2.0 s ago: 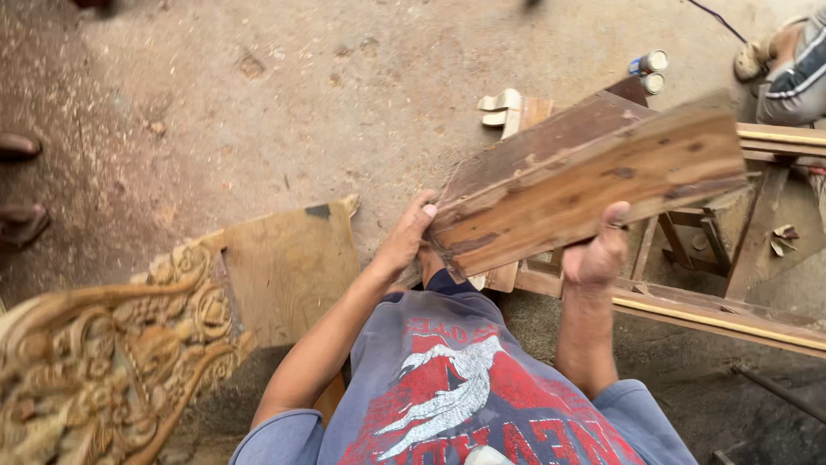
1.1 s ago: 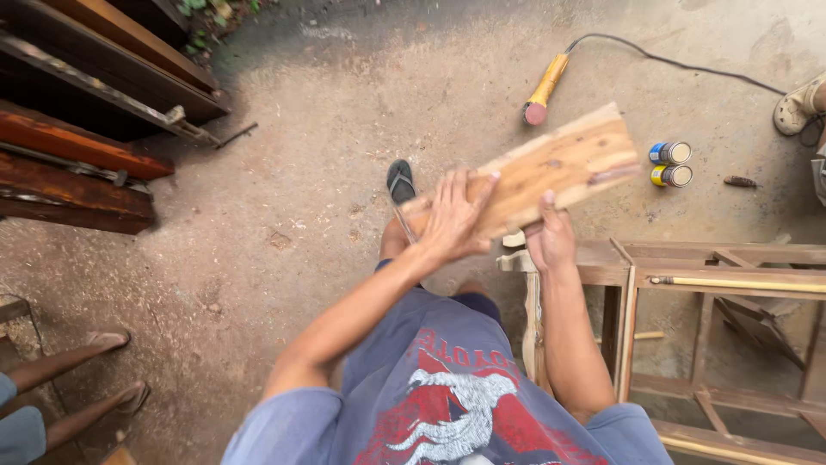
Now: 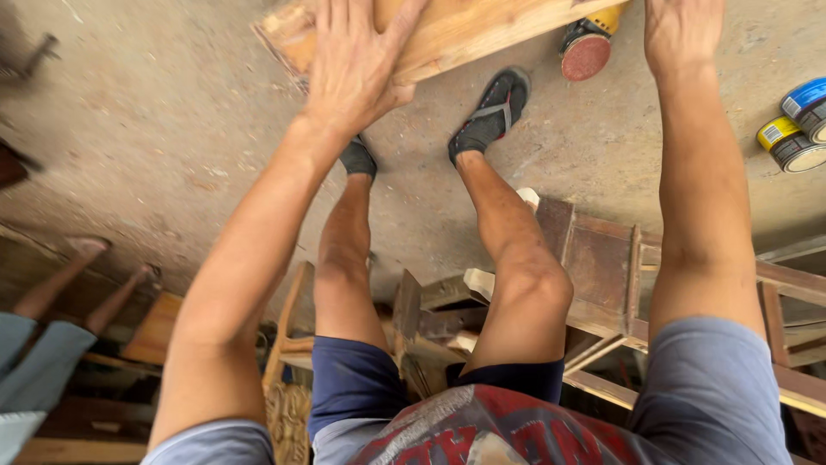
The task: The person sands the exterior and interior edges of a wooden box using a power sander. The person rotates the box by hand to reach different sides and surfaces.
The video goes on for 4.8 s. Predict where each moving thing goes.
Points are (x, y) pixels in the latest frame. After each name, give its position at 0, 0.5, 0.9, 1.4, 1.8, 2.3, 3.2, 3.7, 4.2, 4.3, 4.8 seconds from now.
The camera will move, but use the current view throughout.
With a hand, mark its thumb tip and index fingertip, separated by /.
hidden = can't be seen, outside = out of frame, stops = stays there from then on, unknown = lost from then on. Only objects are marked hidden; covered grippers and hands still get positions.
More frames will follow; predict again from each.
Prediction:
wooden box: (432, 28) (307, 35) (307, 35) (307, 35) (307, 35) (307, 35) (307, 35) (254, 52) (238, 51) (237, 51) (221, 50)
yellow power sander: (599, 23) (572, 30) (581, 192) (579, 164) (533, 167) (265, 224) (140, 198) (125, 174) (126, 156) (116, 162) (120, 154)
left hand: (402, 91)/outside (418, 84)/(374, 11) (469, 195)/(470, 137) (575, 167)/(577, 125) (583, 117)/(570, 80) (421, 180)/(407, 141) (404, 178)/(388, 135) (309, 67)/(301, 55) (310, 70)/(303, 58) (310, 70)/(304, 59) (303, 71)/(298, 58)

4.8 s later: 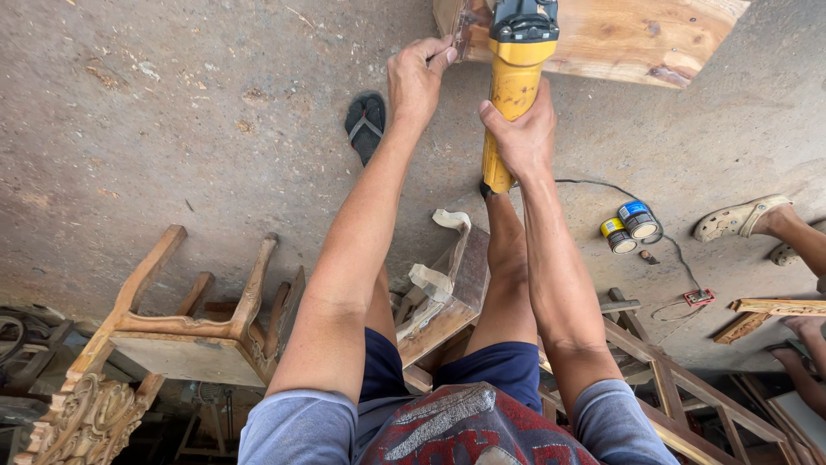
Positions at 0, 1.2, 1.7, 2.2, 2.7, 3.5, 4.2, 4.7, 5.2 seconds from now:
wooden box: (594, 36) (619, 47) (564, 34) (584, 37) (581, 41) (564, 43) (565, 48) (571, 50) (611, 56)
yellow power sander: (519, 71) (543, 68) (559, 75) (593, 92) (593, 104) (602, 136) (626, 147) (628, 146) (662, 167)
left hand: (454, 50)/(450, 35) (420, 47)/(414, 38) (441, 47)/outside (442, 39)/(472, 2) (439, 49)/outside (423, 48)/outside (421, 47)/outside (428, 48)/outside (478, 76)/(491, 4)
right hand: (482, 105)/(512, 84) (513, 102)/(540, 84) (535, 106)/(565, 89) (562, 121)/(584, 110) (564, 129)/(585, 119) (574, 157)/(594, 148) (590, 160)/(609, 152) (592, 160)/(612, 149) (622, 176)/(639, 167)

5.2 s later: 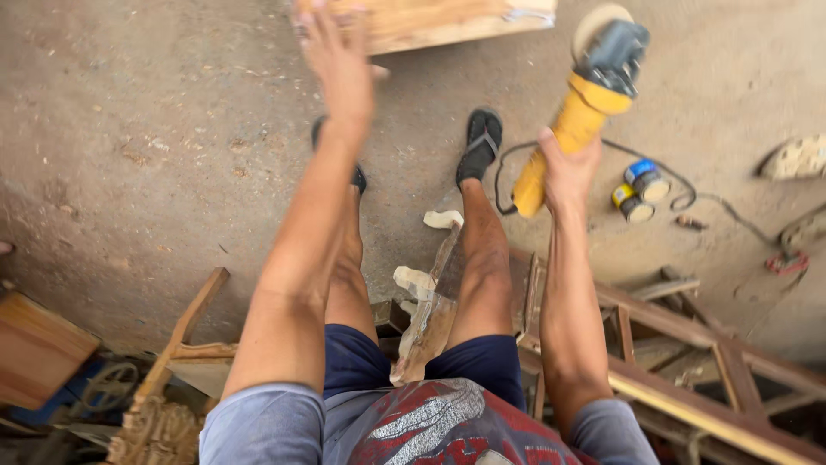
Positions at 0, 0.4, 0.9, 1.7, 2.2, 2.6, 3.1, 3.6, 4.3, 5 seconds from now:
wooden box: (426, 21) (361, 16) (361, 16) (395, 19) (402, 28) (405, 25) (374, 21) (382, 29) (366, 25) (355, 26)
yellow power sander: (587, 108) (466, 89) (411, 89) (394, 99) (395, 108) (463, 100) (384, 78) (409, 87) (378, 65) (368, 62)
left hand: (391, 71)/(364, 4) (465, 193)/(451, 146) (369, 116)/(354, 90) (351, 48)/(354, 33) (346, 59)/(354, 46) (337, 61)/(345, 48) (346, 76)/(337, 35) (346, 72)/(347, 44) (337, 55)/(353, 38) (337, 60)/(344, 46)
right hand: (544, 129)/(566, 115) (428, 137)/(447, 106) (392, 136)/(414, 109) (382, 144)/(404, 115) (380, 153)/(406, 119) (432, 139)/(460, 116) (370, 122)/(394, 89) (392, 129)/(418, 102) (365, 106)/(388, 68) (356, 103)/(378, 69)

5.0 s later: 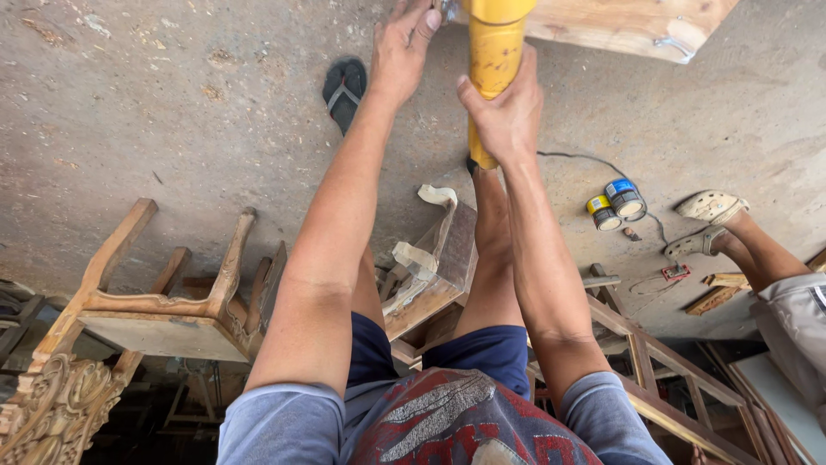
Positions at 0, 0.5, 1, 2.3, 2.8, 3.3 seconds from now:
wooden box: (600, 22) (609, 26) (603, 24) hidden hidden (646, 35)
yellow power sander: (497, 41) (542, 60) (524, 49) (592, 72) (623, 73) (521, 74)
right hand: (464, 83)/(502, 53) (502, 94)/(536, 76) (487, 90)/(528, 61) (552, 85)/(586, 67) (587, 81)/(618, 63) (487, 109)/(522, 80)

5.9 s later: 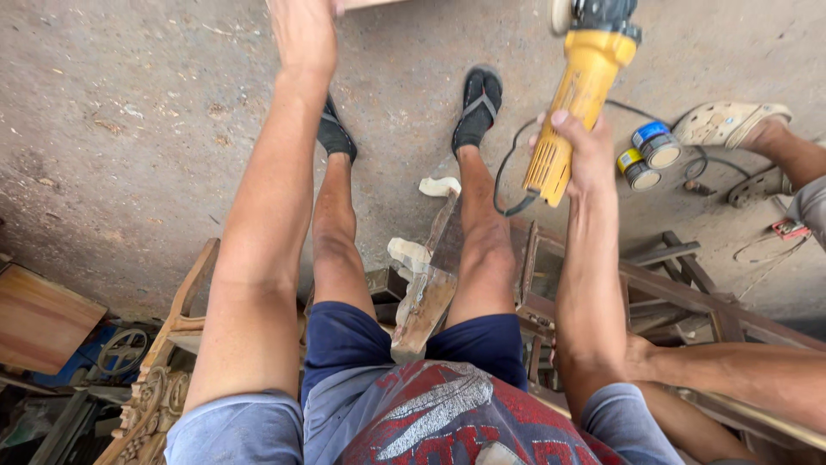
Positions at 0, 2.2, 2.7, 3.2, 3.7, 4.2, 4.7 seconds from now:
wooden box: (364, 4) hidden hidden (372, 83) (371, 122) (399, 94) (415, 94)
yellow power sander: (587, 80) (501, 39) (650, 109) (692, 130) (614, 130) (547, 122) (541, 88)
left hand: outside/(329, 7) (336, 13)/(338, 17) unknown
right hand: (557, 115)/(556, 103) (462, 78)/(495, 54) (591, 141)/(615, 127) (644, 151)/(659, 137) (579, 181)/(570, 137) (507, 160)/(510, 136) (502, 125)/(509, 107)

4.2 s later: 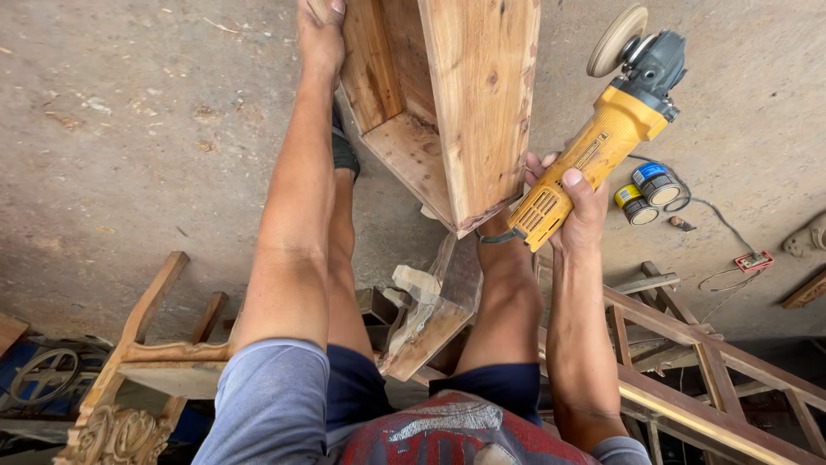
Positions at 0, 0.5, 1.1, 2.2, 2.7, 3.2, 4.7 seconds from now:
wooden box: (441, 103) (452, 104) outside (427, 71) (465, 38) (507, 2) outside
yellow power sander: (612, 134) (602, 100) (569, 68) (685, 161) (628, 178) (603, 138) (482, 33)
left hand: (339, 3)/outside (357, 15)/(356, 19) (489, 15)/outside (423, 123)/(415, 89) unknown
right hand: (570, 172)/(565, 148) (562, 137)/(562, 119) (523, 80)/(559, 54) (639, 189)/(644, 167) (587, 216)/(601, 191) (564, 180)/(576, 156) (447, 90)/(479, 50)

